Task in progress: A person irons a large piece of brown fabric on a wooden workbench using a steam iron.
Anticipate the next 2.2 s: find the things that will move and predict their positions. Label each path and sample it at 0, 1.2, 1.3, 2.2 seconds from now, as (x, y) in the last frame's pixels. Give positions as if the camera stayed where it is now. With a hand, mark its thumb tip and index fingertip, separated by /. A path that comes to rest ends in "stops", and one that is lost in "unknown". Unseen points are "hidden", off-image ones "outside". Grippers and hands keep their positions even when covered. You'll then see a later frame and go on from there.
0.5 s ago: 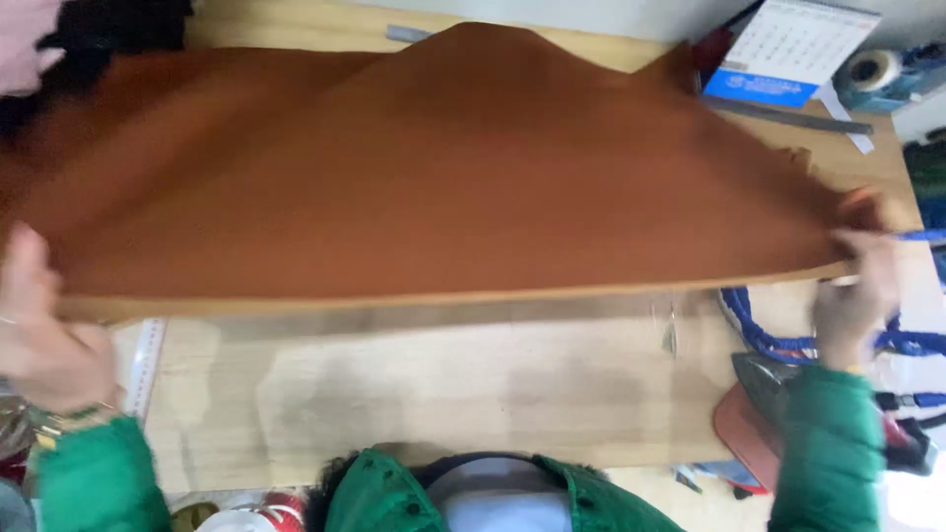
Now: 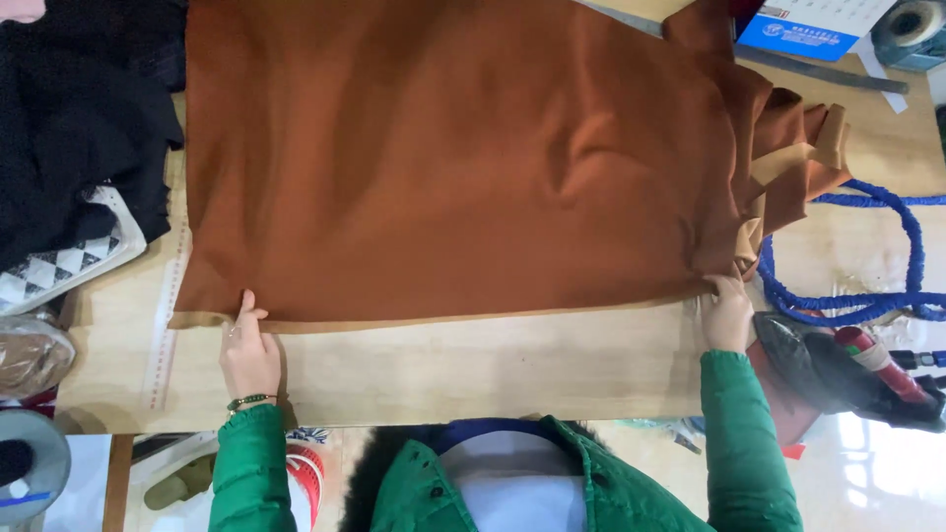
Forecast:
large brown fabric: (466, 163) (465, 192) (465, 191) (462, 174)
left hand: (255, 332)/(262, 318) (333, 299)/(306, 296) (368, 239)/(352, 219) (362, 247)/(340, 216)
right hand: (704, 292)/(705, 275) (647, 247)/(666, 238) (627, 209)/(640, 193) (621, 240)/(644, 217)

